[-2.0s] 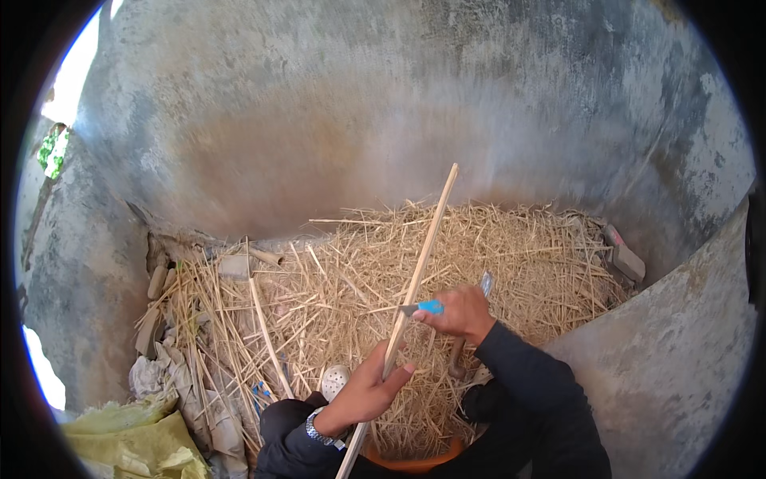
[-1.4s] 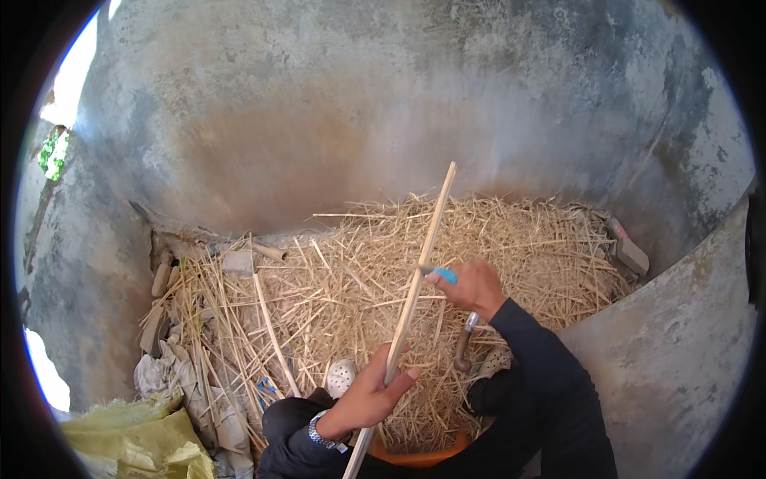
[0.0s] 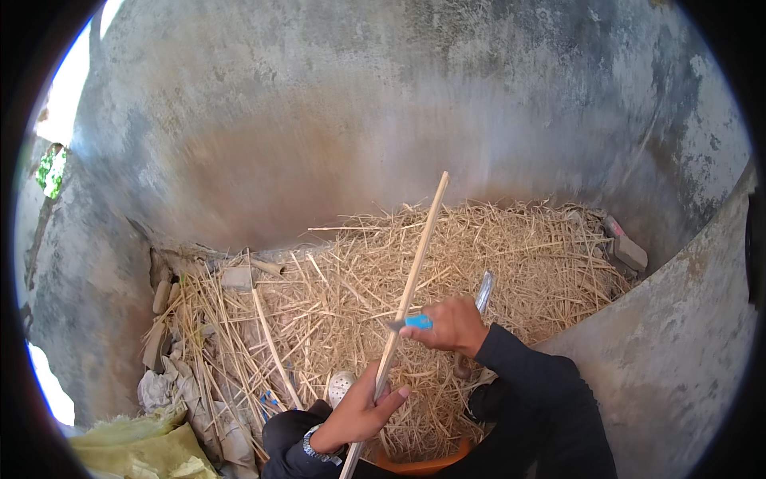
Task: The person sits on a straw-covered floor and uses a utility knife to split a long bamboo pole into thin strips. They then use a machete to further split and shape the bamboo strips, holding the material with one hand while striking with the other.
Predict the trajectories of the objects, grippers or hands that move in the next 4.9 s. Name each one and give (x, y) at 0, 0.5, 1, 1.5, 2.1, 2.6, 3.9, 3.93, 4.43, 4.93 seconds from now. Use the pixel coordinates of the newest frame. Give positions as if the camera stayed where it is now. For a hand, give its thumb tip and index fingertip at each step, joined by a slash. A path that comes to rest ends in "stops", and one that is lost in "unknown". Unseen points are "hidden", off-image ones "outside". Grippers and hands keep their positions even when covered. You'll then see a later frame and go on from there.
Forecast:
long bamboo strip: (399, 325) (395, 331) (420, 333) (401, 333) (450, 352) (412, 351) (390, 356) (392, 359) (411, 365) (443, 355)
blue utility knife: (418, 322) (427, 301) (463, 265) (422, 305) (496, 236) (425, 313) (401, 351) (404, 339) (436, 282) (489, 229)
left hand: (410, 393)/(398, 367) (409, 400)/(396, 371) (407, 424)/(410, 391) (405, 411)/(405, 375) (435, 472)/(431, 433) (420, 450)/(405, 414) (408, 452)/(384, 421) (410, 454)/(388, 422) (417, 467)/(405, 441) (428, 463)/(423, 432)
right hand: (402, 339)/(437, 330) (410, 315)/(441, 304) (450, 265)/(470, 283) (410, 323)/(441, 308) (475, 240)/(490, 265) (412, 330)/(441, 324) (391, 369)/(416, 348) (398, 349)/(423, 335) (422, 294)/(448, 294) (477, 230)/(499, 245)

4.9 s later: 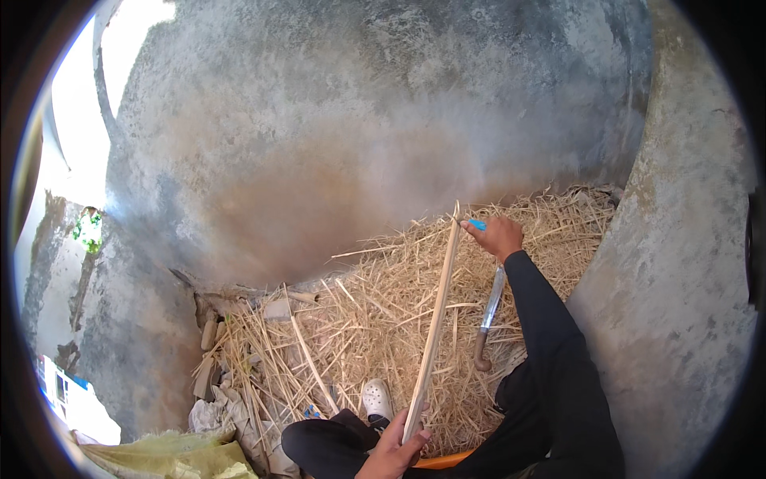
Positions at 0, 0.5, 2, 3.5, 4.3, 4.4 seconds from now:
long bamboo strip: (434, 335) (405, 333) (418, 323) (402, 314) (406, 327) (402, 329)
blue utility knife: (476, 224) (518, 237) (454, 259) (417, 315) (437, 267) (427, 298)
left hand: (427, 435)/(425, 408) (399, 427)/(406, 410) (408, 371)/(407, 385) (394, 373)/(393, 379) (395, 390)/(393, 392) (393, 389)/(390, 392)
right hand: (463, 226)/(492, 237) (499, 222)/(516, 244) (438, 266)/(463, 274) (404, 319)/(436, 309) (414, 294)/(446, 298) (413, 306)/(445, 307)

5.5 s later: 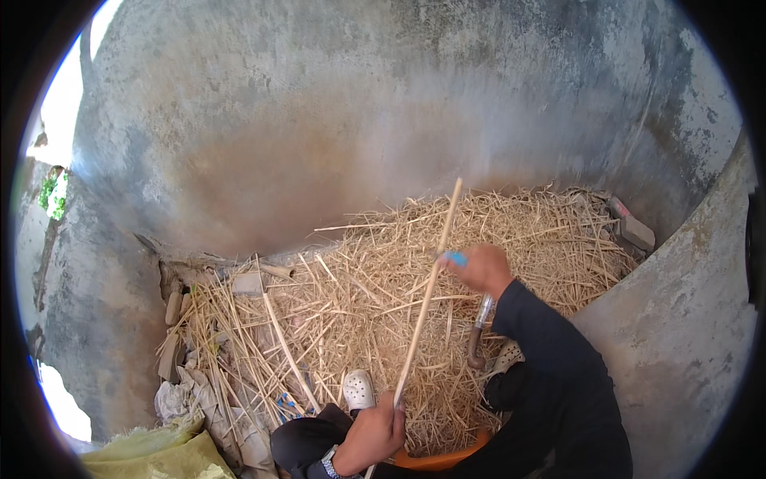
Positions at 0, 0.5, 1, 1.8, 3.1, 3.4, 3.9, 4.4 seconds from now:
long bamboo strip: (419, 328) (438, 335) (330, 303) (282, 287) (345, 351) (403, 325) (426, 315) (412, 305)
blue utility knife: (455, 259) (495, 230) (477, 246) (429, 359) (466, 278) (488, 249) (488, 218) (443, 306)
left hand: (404, 408)/(394, 407) (406, 423)/(402, 422) (344, 377)/(354, 382) (250, 239)/(307, 260) (258, 412)/(266, 374) (374, 415)/(378, 404) (405, 387)/(414, 385) (411, 338)/(414, 323)
right hand: (434, 272)/(462, 279) (488, 219)/(510, 235) (464, 246)/(484, 259) (433, 369)/(444, 356) (445, 266)/(427, 271) (464, 235)/(463, 253) (478, 196)/(466, 204) (429, 313)/(452, 307)

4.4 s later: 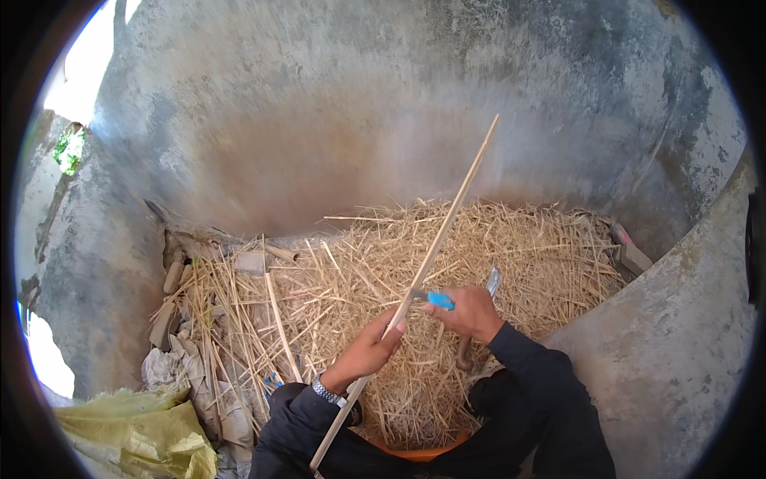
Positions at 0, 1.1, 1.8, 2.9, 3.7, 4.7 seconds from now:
long bamboo strip: (410, 296) (415, 333) (388, 343) (410, 340) (388, 337) (396, 335)
blue utility knife: (439, 301) (441, 289) (437, 312) (433, 294) (407, 346) (401, 365)
left hand: (406, 327)/(410, 314) (398, 404)/(395, 385) (384, 423)/(381, 399) (396, 434)/(391, 411) (376, 425)/(375, 402) (384, 416)/(389, 402)
right hand: (425, 305)/(447, 303) (422, 301)/(451, 310) (426, 324)/(441, 319) (422, 301)/(449, 311) (402, 358)/(410, 338) (390, 385)/(417, 360)

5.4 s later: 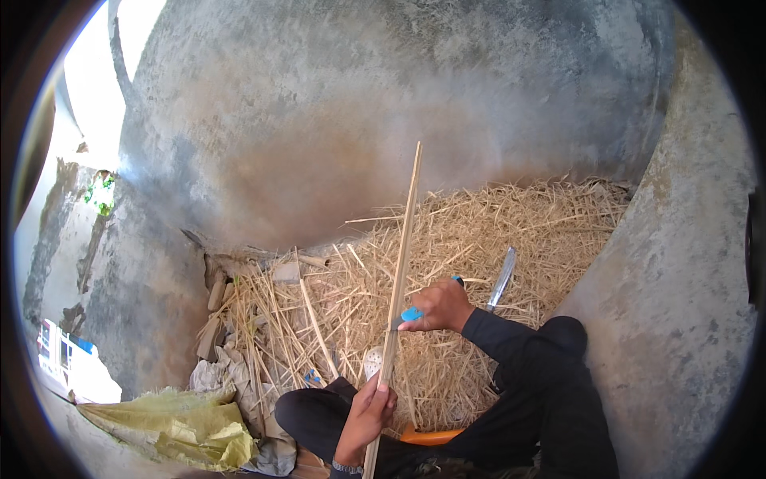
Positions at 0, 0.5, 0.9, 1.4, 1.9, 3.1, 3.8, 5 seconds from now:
long bamboo strip: (395, 311) (374, 322) (401, 321) (406, 323) (397, 321) (393, 320) (413, 313) (388, 303)
blue utility knife: (412, 315) (443, 255) (417, 310) (436, 263) (409, 328) (407, 336) (439, 255) (409, 341)
left hand: (386, 383)/(396, 375) (367, 385)/(377, 390) (387, 387)/(399, 377) (395, 400)/(403, 389) (386, 404)/(394, 388) (381, 404)/(389, 386) (399, 421)/(403, 405) (373, 379)/(395, 377)
right hand: (401, 333)/(430, 310) (422, 274)/(450, 273) (398, 328)/(424, 313) (422, 272)/(449, 270) (401, 322)/(425, 312) (395, 340)/(423, 325) (424, 263)/(452, 255) (395, 355)/(427, 332)

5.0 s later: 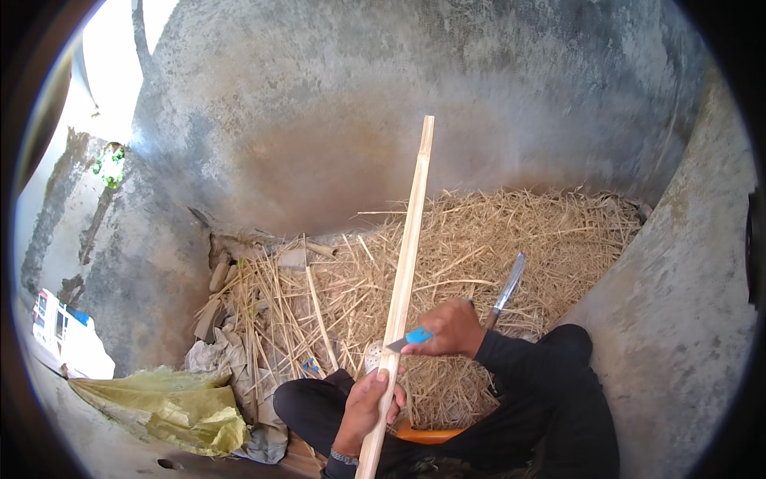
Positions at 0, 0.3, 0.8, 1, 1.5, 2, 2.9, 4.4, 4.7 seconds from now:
long bamboo strip: (401, 297) (407, 302) (417, 292) (441, 294) (401, 294) (413, 286) (431, 286) (412, 293) (417, 291)
blue utility knife: (418, 336) (440, 285) (453, 250) (480, 224) (472, 231) (431, 302) (465, 237) (432, 293) (435, 297)
left hand: (381, 372)/(401, 372) (388, 375)/(408, 381) (395, 379)/(411, 389) (408, 395)/(421, 403) (386, 380)/(398, 388) (397, 376)/(409, 383) (419, 387)/(421, 389) (394, 378)/(405, 390) (401, 385)/(410, 395)
right hand: (404, 350)/(436, 329) (422, 300)/(457, 288) (437, 262)/(468, 253) (464, 228)/(493, 228) (454, 230)/(479, 248) (416, 318)/(446, 306) (449, 246)/(480, 242) (417, 309)/(447, 295) (420, 311)/(450, 297)

